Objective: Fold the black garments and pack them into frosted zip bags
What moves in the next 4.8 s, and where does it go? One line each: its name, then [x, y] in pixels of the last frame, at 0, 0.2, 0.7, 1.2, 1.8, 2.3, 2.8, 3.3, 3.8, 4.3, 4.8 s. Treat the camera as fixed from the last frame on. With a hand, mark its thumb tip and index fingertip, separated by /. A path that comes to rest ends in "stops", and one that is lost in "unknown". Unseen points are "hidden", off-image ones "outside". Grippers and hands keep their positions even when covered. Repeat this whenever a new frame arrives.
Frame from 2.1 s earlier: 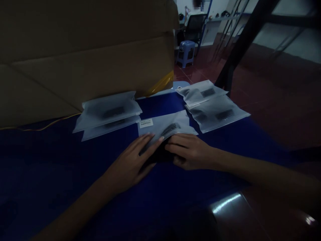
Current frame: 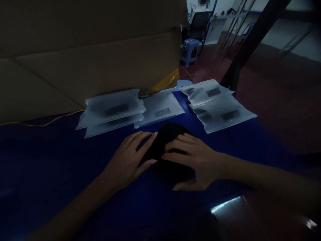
black garment: [172, 153] [171, 155] [172, 148] [159, 140] [155, 141] [154, 141] [165, 169] [168, 172] [168, 163] stops
left hand: [156, 160]/[159, 133] [156, 171]/[166, 147] [154, 190]/[163, 165] [133, 142]/[133, 137] [123, 129]/[124, 126] [113, 132]/[117, 133] unknown
right hand: [172, 187]/[163, 159] [175, 158]/[168, 154] [197, 124]/[189, 109] [193, 119]/[197, 117] [185, 125]/[182, 119] [190, 132]/[193, 126] [221, 176]/[204, 165] [235, 186]/[193, 172] [194, 152]/[185, 151] [176, 149]/[168, 126] [177, 148]/[170, 126]

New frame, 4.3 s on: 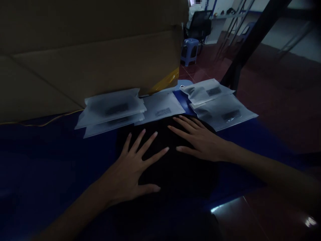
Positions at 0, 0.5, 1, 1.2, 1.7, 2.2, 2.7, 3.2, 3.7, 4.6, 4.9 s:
left hand: [161, 190]/[168, 150] [158, 173]/[163, 142] [158, 174]/[163, 143] [158, 175]/[162, 143] [158, 175]/[161, 142] [152, 158]/[144, 130] [153, 158]/[148, 129] [158, 185]/[163, 145] [157, 180]/[161, 143] unknown

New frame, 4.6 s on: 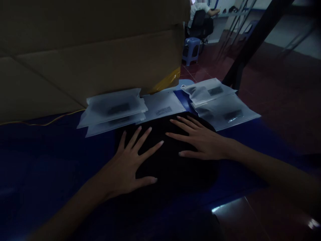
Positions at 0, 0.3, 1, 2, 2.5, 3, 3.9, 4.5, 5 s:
black garment: hidden hidden hidden [166, 158] [165, 154] [161, 154] [164, 146] stops

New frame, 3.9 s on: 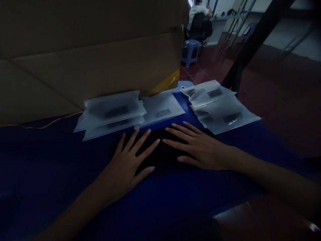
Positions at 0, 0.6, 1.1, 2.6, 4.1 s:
black garment: [163, 151] [161, 149] [162, 149] [169, 150] [156, 156]
left hand: [153, 165]/[160, 141] [145, 152]/[147, 133] [146, 152]/[147, 129] [146, 155]/[150, 136] [140, 153]/[151, 156]
right hand: [179, 162]/[163, 141] [182, 140]/[170, 129] [181, 140]/[171, 128] [187, 133]/[179, 124] [173, 169]/[156, 156]

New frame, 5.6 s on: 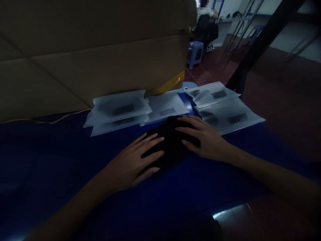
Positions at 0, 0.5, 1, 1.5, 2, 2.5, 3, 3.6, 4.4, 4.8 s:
black garment: [170, 145] [169, 146] [172, 145] [170, 148] [174, 132] [168, 147] [167, 147] [168, 166] [171, 167] [171, 161]
frosted zip bag: [165, 108] [165, 108] [165, 108] [165, 108] [165, 108] [165, 108] [164, 118] [166, 122] [170, 127] [162, 127]
left hand: [156, 168]/[165, 153] [159, 177]/[169, 153] [161, 187]/[176, 161] [160, 172]/[173, 159] [148, 147]/[150, 138] [150, 151]/[152, 133] [145, 144]/[149, 134] [144, 143]/[148, 141] [148, 153]/[156, 146] [151, 154]/[157, 150]
right hand: [182, 140]/[176, 128] [185, 138]/[178, 118] [187, 145]/[173, 137] [176, 170]/[170, 158] [186, 141]/[176, 126] [187, 150]/[172, 149] [185, 148]/[173, 144] [181, 161]/[175, 163] [181, 165]/[173, 164] [187, 149]/[164, 142]

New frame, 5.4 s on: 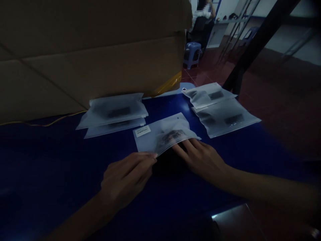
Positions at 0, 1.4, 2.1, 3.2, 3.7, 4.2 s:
black garment: [170, 154] [166, 142] [167, 137] [170, 143] stops
frosted zip bag: [166, 135] [167, 137] [169, 135] [172, 140] stops
left hand: [151, 159]/[156, 160] [150, 158]/[162, 148] [145, 154]/[157, 147] [156, 168]/[165, 169] [155, 164]/[158, 169] [156, 164]/[164, 166]
right hand: [186, 147]/[168, 139] [174, 157]/[162, 146] [173, 159]/[165, 152] [175, 166]/[178, 171] [176, 160]/[179, 165] [174, 168]/[179, 174]

